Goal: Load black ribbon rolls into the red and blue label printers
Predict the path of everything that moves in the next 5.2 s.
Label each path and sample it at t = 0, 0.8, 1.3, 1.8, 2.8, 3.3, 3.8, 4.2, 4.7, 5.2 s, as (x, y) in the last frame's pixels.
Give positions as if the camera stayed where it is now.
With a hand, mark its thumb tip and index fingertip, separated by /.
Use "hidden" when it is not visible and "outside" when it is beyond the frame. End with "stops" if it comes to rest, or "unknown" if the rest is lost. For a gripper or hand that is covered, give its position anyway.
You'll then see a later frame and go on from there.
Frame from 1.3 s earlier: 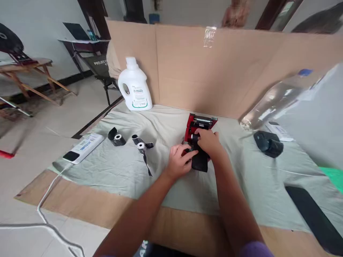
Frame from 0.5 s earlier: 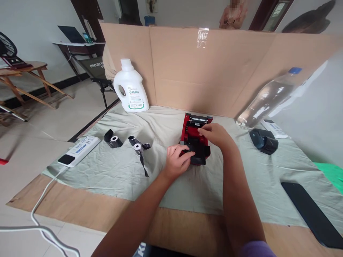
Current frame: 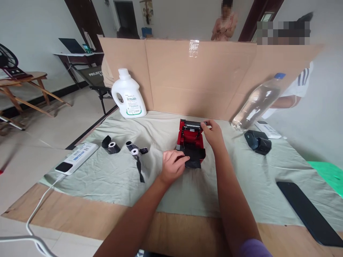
red label printer: (191, 145) (190, 146) (190, 148) (190, 148) (192, 148) (162, 121) (134, 119) stops
left hand: (182, 160)/(189, 158) (183, 161)/(190, 160) (179, 152)/(180, 143) (180, 152)/(180, 144) (179, 150)/(178, 138) (152, 127)/(154, 116) unknown
right hand: (202, 123)/(201, 124) (201, 145)/(203, 133) (202, 146)/(204, 136) (203, 146)/(204, 136) (201, 157)/(201, 145) (164, 135)/(167, 120) (136, 127)/(140, 115) (145, 130)/(149, 120) (260, 154)/(263, 152) (250, 140)/(260, 133)

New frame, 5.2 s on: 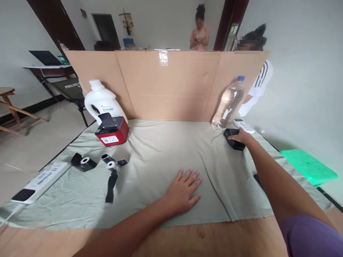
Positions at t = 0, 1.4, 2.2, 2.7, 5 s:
blue label printer: (234, 138) (169, 160) (169, 160) (169, 160) (161, 159)
left hand: (201, 197)/(204, 180) (157, 162)/(163, 153) (154, 162)/(164, 155) (155, 162)/(164, 155) (154, 160)/(162, 152)
right hand: (228, 138)/(237, 130) (175, 145)/(176, 143) (178, 145)/(175, 152) (178, 146)/(174, 149) (33, 191)/(42, 186)

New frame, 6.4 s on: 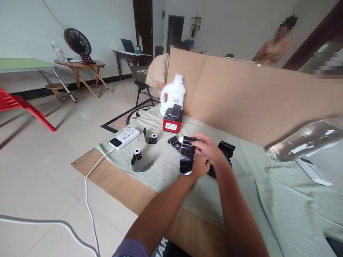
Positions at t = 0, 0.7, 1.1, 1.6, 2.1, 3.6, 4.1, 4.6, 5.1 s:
black ribbon roll with glossy tail: (187, 143) (233, 154) (234, 155) (233, 155) (224, 158) (221, 160) (221, 160) (220, 161) (223, 162)
right hand: (193, 144)/(192, 141) (242, 157)/(240, 154) (243, 159)/(241, 154) (242, 159)/(239, 155) (232, 160)/(229, 157) (226, 161)/(223, 154) (224, 159)/(221, 155) (222, 159)/(219, 156) (231, 150)/(229, 142)

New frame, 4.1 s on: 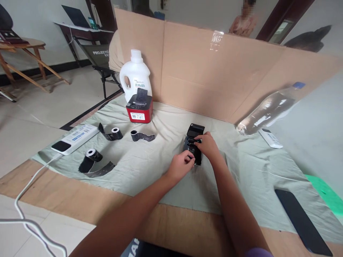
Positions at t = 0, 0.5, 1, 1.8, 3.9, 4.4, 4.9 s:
blue label printer: (193, 145) (193, 145) (195, 146) (192, 151) (250, 143) (261, 151) (256, 148)
left hand: (194, 160)/(194, 160) (193, 160)/(193, 160) (190, 165)/(189, 164) (190, 173)/(189, 172) (243, 136)/(237, 143) (257, 143)/(250, 149) (168, 101)/(165, 98)
right hand: (196, 143)/(194, 138) (195, 143)/(192, 141) (200, 133)/(199, 124) (194, 144)/(193, 137) (267, 138)/(251, 136) (288, 154)/(271, 146) (243, 129)/(236, 125)

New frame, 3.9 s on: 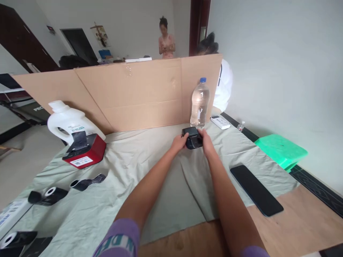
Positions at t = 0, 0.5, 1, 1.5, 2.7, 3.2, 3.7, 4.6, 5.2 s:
red label printer: (86, 152) (86, 152) (86, 152) (85, 150) (143, 170) (141, 172) (141, 172) (139, 175) (136, 175)
blue label printer: (193, 138) (210, 139) (207, 137) stops
left hand: (188, 133)/(188, 141) (205, 133)/(204, 139) (100, 135)/(99, 132) (65, 151)/(71, 150) (129, 186)/(124, 168) (124, 185)/(129, 179) (128, 185)/(130, 177) (121, 180)/(128, 182) (129, 187)/(135, 175)
right hand: (202, 128)/(193, 130) (228, 132)/(215, 130) (172, 132)/(168, 130) (80, 161)/(94, 141) (141, 191)/(158, 161) (142, 190)/(153, 165) (144, 189)/(154, 166) (144, 189)/(153, 167) (143, 190)/(151, 165)

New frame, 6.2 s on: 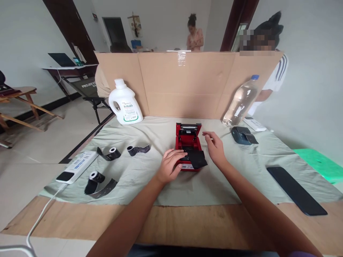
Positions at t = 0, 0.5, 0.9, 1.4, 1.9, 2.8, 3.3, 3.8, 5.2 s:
black ribbon roll with matte tail: (189, 151) (189, 146) (185, 143) (165, 145) (162, 144) (157, 143) (158, 146) (113, 160) (100, 166)
black ribbon roll with long curled tail: (96, 177) (96, 177) (96, 177) (96, 177) (96, 177) (96, 177) (96, 177) (96, 177) (143, 154)
left hand: (182, 164)/(187, 155) (179, 163)/(183, 155) (173, 158)/(175, 152) (164, 146)/(163, 138) (165, 148)/(160, 140) (159, 145)/(158, 144) (156, 143)/(159, 149) (147, 140)/(160, 146) unknown
right hand: (205, 135)/(199, 132) (188, 150)/(187, 149) (186, 142)/(188, 144) (166, 139)/(170, 145) (169, 146)/(165, 144) (164, 144)/(160, 139) (162, 147)/(157, 140) (114, 161)/(116, 161) (149, 154)/(142, 149)

